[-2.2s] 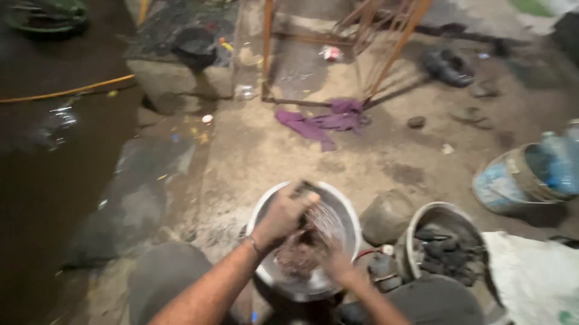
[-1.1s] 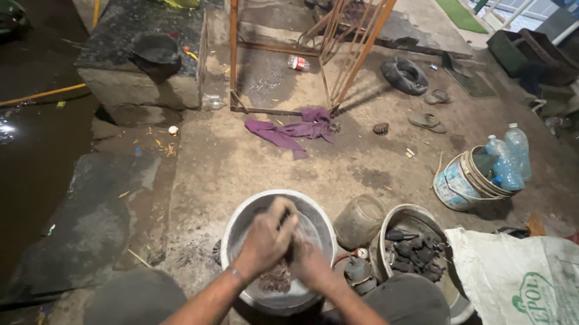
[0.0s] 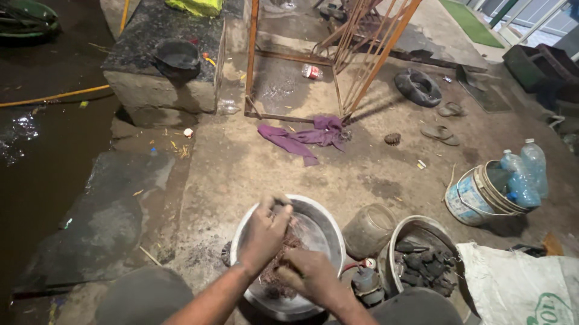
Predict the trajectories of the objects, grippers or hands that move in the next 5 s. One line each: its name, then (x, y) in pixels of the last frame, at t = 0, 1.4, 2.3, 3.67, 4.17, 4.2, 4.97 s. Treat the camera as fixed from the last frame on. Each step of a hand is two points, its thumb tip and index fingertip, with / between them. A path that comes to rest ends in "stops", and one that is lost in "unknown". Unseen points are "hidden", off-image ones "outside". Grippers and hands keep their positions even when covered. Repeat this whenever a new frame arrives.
small clump of copper wire: hidden (307, 235) hidden hidden (408, 216) (409, 215) (373, 217)
left hand: (288, 213)/(286, 209) (317, 240)/(317, 229) (313, 234)/(312, 212) unknown
right hand: (286, 269)/(293, 264) (323, 237)/(320, 234) (335, 235)/(329, 232) (393, 194)/(381, 206) (421, 187)/(410, 204) (422, 187)/(411, 204) (380, 194)/(373, 199)

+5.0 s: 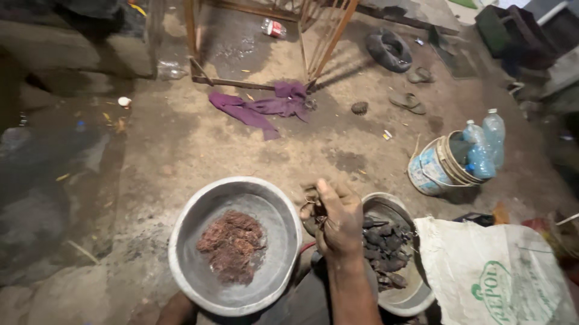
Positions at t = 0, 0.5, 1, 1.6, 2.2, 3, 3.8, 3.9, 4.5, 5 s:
small clump of copper wire: (318, 212) (307, 234) hidden hidden hidden hidden hidden hidden hidden hidden
round toothed motor stator: hidden hidden hidden hidden hidden (161, 229) (132, 124) (156, 132) (248, 193) (234, 178)
left hand: (181, 299)/(178, 299) (123, 227)/(115, 226) (234, 231)/(234, 204) (211, 228)/(203, 198) (143, 235)/(118, 225) (158, 227)/(153, 210) (146, 144)/(85, 99) (168, 158)/(112, 84) (230, 226)/(226, 186) (210, 185)/(218, 169)
right hand: (327, 185)/(318, 192) (310, 205)/(304, 216) (292, 252)/(310, 215) (287, 224)/(295, 187) (250, 243)/(252, 220) (245, 237)/(242, 208) (248, 191)/(249, 170) (246, 191)/(247, 171) (261, 198)/(250, 189) (245, 183)/(237, 174)

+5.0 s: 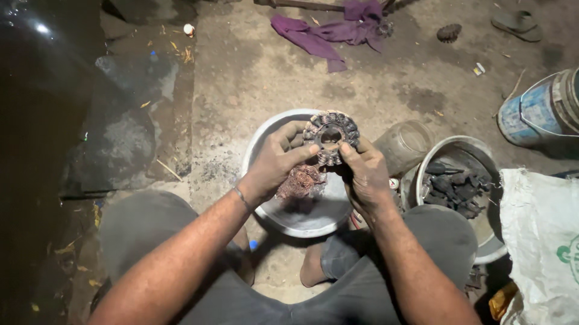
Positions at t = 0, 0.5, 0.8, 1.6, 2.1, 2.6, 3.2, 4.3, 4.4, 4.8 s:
round toothed motor stator: (330, 137) (314, 130) (323, 118) (324, 142) (316, 127) (305, 156) (225, 170) (214, 169) (214, 162) (202, 159)
left hand: (314, 145)/(318, 130) (299, 131)/(302, 126) (312, 116)/(309, 113) (316, 138)/(312, 130) (311, 123)/(305, 120) (312, 144)/(313, 140) (219, 149)/(222, 149) (208, 150)/(227, 151) (209, 150)/(228, 152) (190, 141)/(207, 144)
right hand: (343, 145)/(334, 134) (327, 139)/(320, 132) (336, 123)/(327, 123) (343, 138)/(335, 130) (345, 127)/(341, 122) (372, 150)/(375, 133) (382, 187)/(383, 184) (364, 257)/(366, 259) (372, 259)/(371, 259) (343, 273)/(352, 276)

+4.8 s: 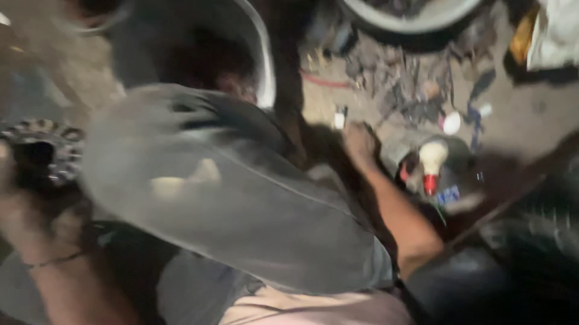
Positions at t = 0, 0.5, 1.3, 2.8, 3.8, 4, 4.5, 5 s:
round toothed motor stator: (43, 152) outside outside outside outside outside outside outside
red-handled pliers: hidden hidden hidden (42, 9) (36, 24) (38, 9) outside (46, 46)
left hand: outside/(28, 135) outside unknown
right hand: (336, 128)/(348, 123) (288, 130)/(295, 114) unknown

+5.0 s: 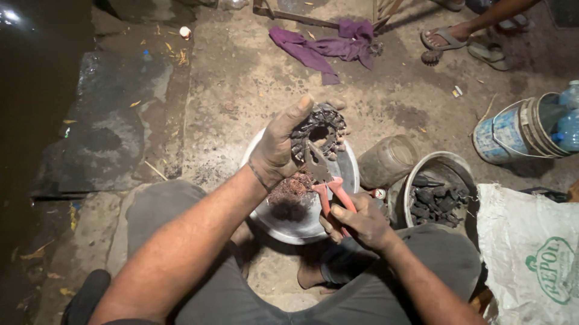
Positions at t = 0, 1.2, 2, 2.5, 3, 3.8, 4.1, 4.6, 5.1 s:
round toothed motor stator: (318, 134) (311, 113) (334, 151) (338, 150) (335, 143) (317, 128) (318, 122) (315, 118) (308, 107)
red-handled pliers: (326, 181) (328, 150) (359, 136) (376, 128) (381, 128) (350, 157) (386, 146) (354, 154) (356, 154)
left hand: (304, 98)/(337, 105) (284, 74)/(325, 80) (331, 111)/(336, 130) (345, 127)/(338, 129) (333, 119)/(337, 125) (313, 106)/(317, 105) (311, 101)/(316, 101) (307, 99)/(311, 100) (293, 93)/(304, 95)
right hand: (335, 208)/(326, 214) (332, 182)/(324, 185) (337, 171)/(341, 157) (358, 165)/(351, 158) (369, 164)/(368, 157) (349, 185)/(346, 174) (362, 176)/(365, 160) (348, 183)/(354, 167) (346, 183)/(350, 165)

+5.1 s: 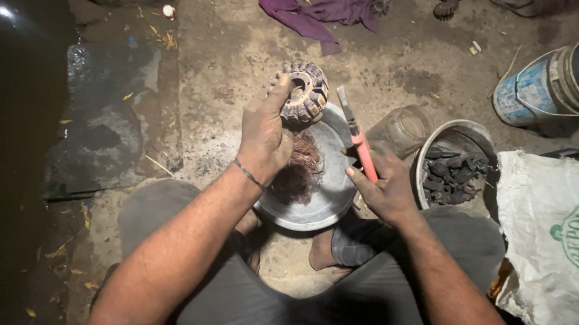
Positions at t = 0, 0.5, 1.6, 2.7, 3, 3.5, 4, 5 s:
round toothed motor stator: (300, 92) (286, 84) (310, 108) (300, 111) (296, 110) (298, 109) (313, 102) (312, 99)
red-handled pliers: (358, 138) (346, 149) (352, 156) (355, 155) (348, 153) (340, 156) (342, 158) (331, 143)
left hand: (282, 77)/(295, 78) (260, 70)/(290, 69) (295, 82)/(316, 85) (264, 67)/(342, 82) (265, 69)/(336, 80) (288, 78)/(324, 80) (327, 108)/(325, 83) (285, 70)/(332, 75)
right hand: (349, 171)/(353, 151) (340, 182)/(340, 156) (352, 185)/(351, 160) (354, 184)/(353, 163) (349, 185)/(350, 163) (346, 186)/(349, 166) (344, 191)/(342, 193) (336, 187)/(323, 191)

